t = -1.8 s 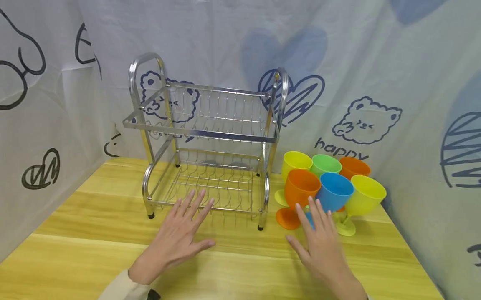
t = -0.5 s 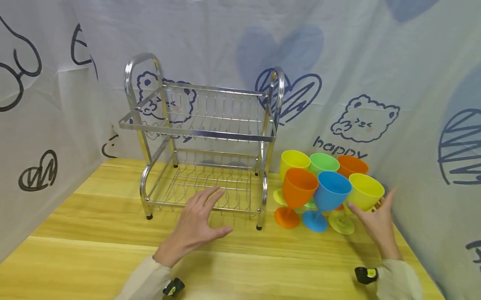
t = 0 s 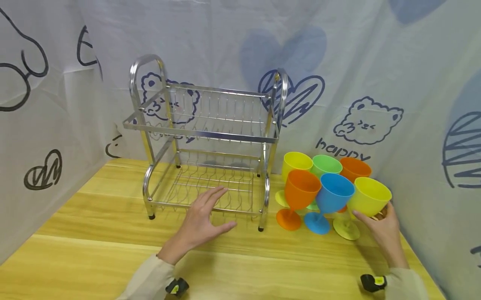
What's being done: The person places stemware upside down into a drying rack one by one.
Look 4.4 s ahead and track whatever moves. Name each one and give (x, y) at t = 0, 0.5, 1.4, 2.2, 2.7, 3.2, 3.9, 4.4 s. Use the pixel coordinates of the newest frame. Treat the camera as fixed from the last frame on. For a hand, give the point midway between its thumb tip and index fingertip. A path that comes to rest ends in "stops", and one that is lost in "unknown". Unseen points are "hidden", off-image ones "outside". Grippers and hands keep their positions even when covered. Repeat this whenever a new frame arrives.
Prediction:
yellow plastic goblet: (365, 203) (380, 199) (347, 201) (298, 208) (283, 213) (277, 215) (273, 204) (272, 192)
left hand: (232, 201) (229, 193) (230, 190) (243, 195) (254, 203) (259, 207) (246, 196) (238, 189)
right hand: (359, 200) (369, 198) (342, 195) (294, 206) (277, 213) (273, 215) (278, 209) (285, 197)

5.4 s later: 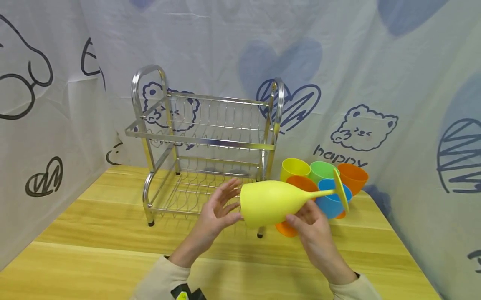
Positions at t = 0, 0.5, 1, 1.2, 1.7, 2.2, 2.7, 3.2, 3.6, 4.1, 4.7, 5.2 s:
yellow plastic goblet: (281, 201) (293, 197) (306, 178) (308, 168) (294, 137) (259, 112) (213, 97) (179, 90) (170, 102) (174, 111) stops
left hand: (238, 192) (188, 157) (127, 122) (124, 120) (140, 121) (144, 123) (145, 123) (145, 122) (144, 123) (145, 122) (145, 123) (141, 124)
right hand: (282, 200) (293, 198) (307, 178) (310, 166) (295, 135) (265, 110) (218, 95) (184, 89) (174, 100) (176, 114) (180, 122) (184, 100)

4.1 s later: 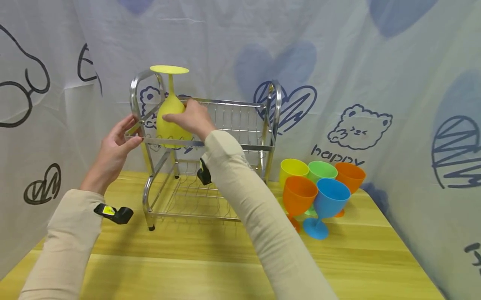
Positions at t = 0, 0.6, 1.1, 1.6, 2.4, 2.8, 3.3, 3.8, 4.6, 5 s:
blue plastic goblet: (328, 203) (328, 203) (328, 203) (328, 203) (328, 203) (328, 203) (328, 203) (336, 204) (336, 204) (340, 204)
left hand: (144, 126) (144, 127) (140, 128) (134, 140) (161, 168) (179, 176) (210, 191) (219, 193) (228, 193) (226, 194)
right hand: (175, 117) (179, 125) (183, 103) (208, 107) (278, 157) (312, 172) (330, 180) (331, 193) (327, 199) (330, 199)

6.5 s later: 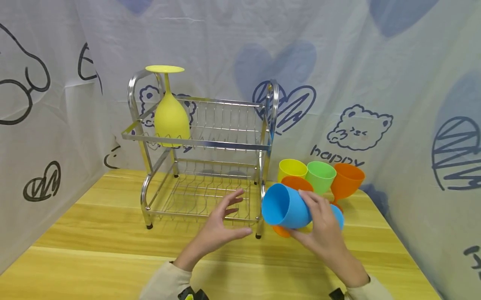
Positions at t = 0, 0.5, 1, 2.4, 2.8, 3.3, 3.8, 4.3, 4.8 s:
blue plastic goblet: (295, 210) (280, 217) (274, 219) (269, 202) (272, 203) (283, 199) (299, 186) (311, 171) (312, 150)
left hand: (246, 205) (254, 209) (255, 210) (238, 196) (241, 198) (224, 184) (174, 150) (137, 124) (138, 121)
right hand: (288, 210) (273, 218) (264, 221) (276, 200) (274, 199) (285, 197) (300, 185) (312, 171) (312, 149)

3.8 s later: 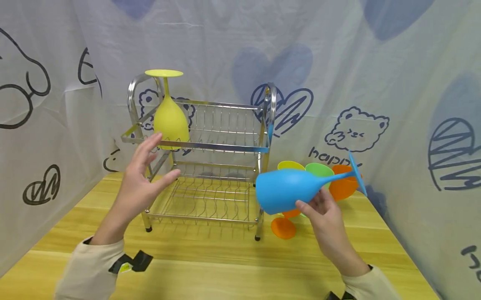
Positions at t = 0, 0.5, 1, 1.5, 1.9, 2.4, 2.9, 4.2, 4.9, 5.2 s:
blue plastic goblet: (297, 187) (308, 172) (309, 151) (289, 121) (256, 114) (234, 106) (225, 105) (211, 119) stops
left hand: (173, 152) (136, 127) (138, 124) (141, 127) (141, 127) (141, 127) (141, 126) (140, 126) (139, 127) (133, 129)
right hand: (298, 186) (309, 173) (309, 150) (289, 122) (261, 111) (238, 103) (228, 102) (215, 116) (217, 116) (220, 110)

